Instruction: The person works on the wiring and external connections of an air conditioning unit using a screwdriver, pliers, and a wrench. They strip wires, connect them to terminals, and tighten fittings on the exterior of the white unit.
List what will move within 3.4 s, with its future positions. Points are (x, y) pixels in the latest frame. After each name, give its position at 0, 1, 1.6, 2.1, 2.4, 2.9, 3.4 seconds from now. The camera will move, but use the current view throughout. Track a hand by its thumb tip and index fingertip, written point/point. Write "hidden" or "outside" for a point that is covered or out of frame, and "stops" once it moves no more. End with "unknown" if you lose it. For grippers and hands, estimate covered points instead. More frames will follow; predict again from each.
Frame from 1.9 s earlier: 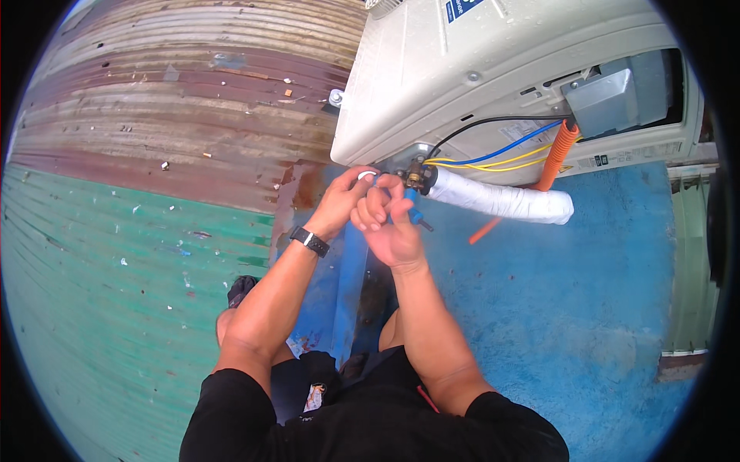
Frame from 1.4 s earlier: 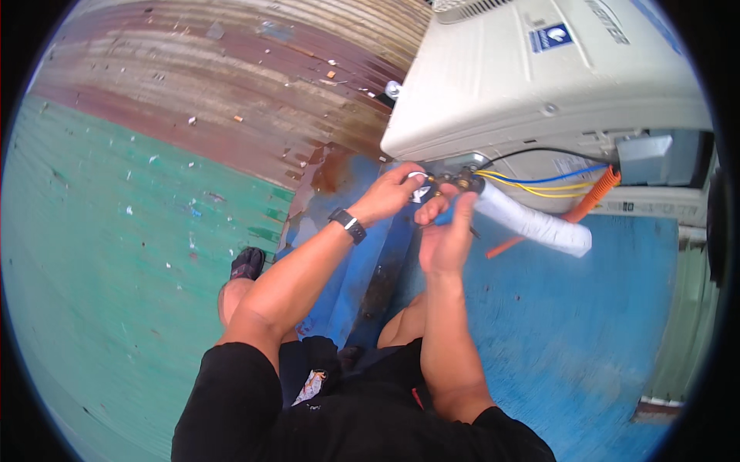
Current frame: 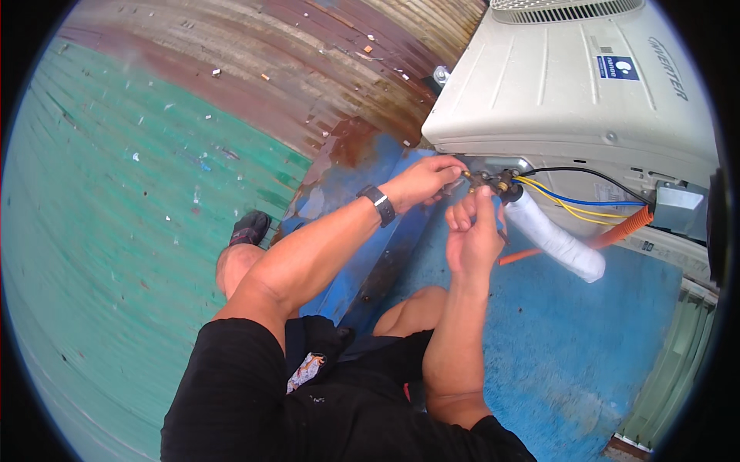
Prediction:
blue-handled screwdriver: (498, 215) (489, 208) stops
right hand: (489, 188)/(481, 190) (476, 185)/(468, 196) stops

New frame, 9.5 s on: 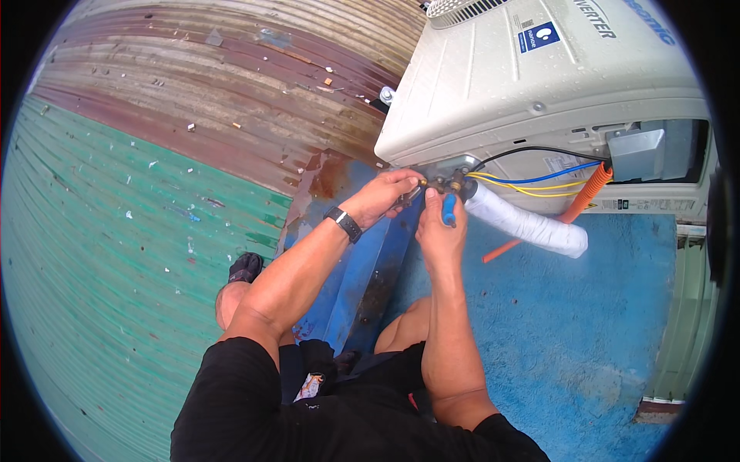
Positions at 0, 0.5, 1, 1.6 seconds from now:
silver adjustable wrench: (405, 198) (404, 197) (405, 199) (423, 204)
left hand: (417, 181)/(424, 184) (416, 181)/(424, 184) (416, 181)/(424, 184) (454, 227)/(437, 208)

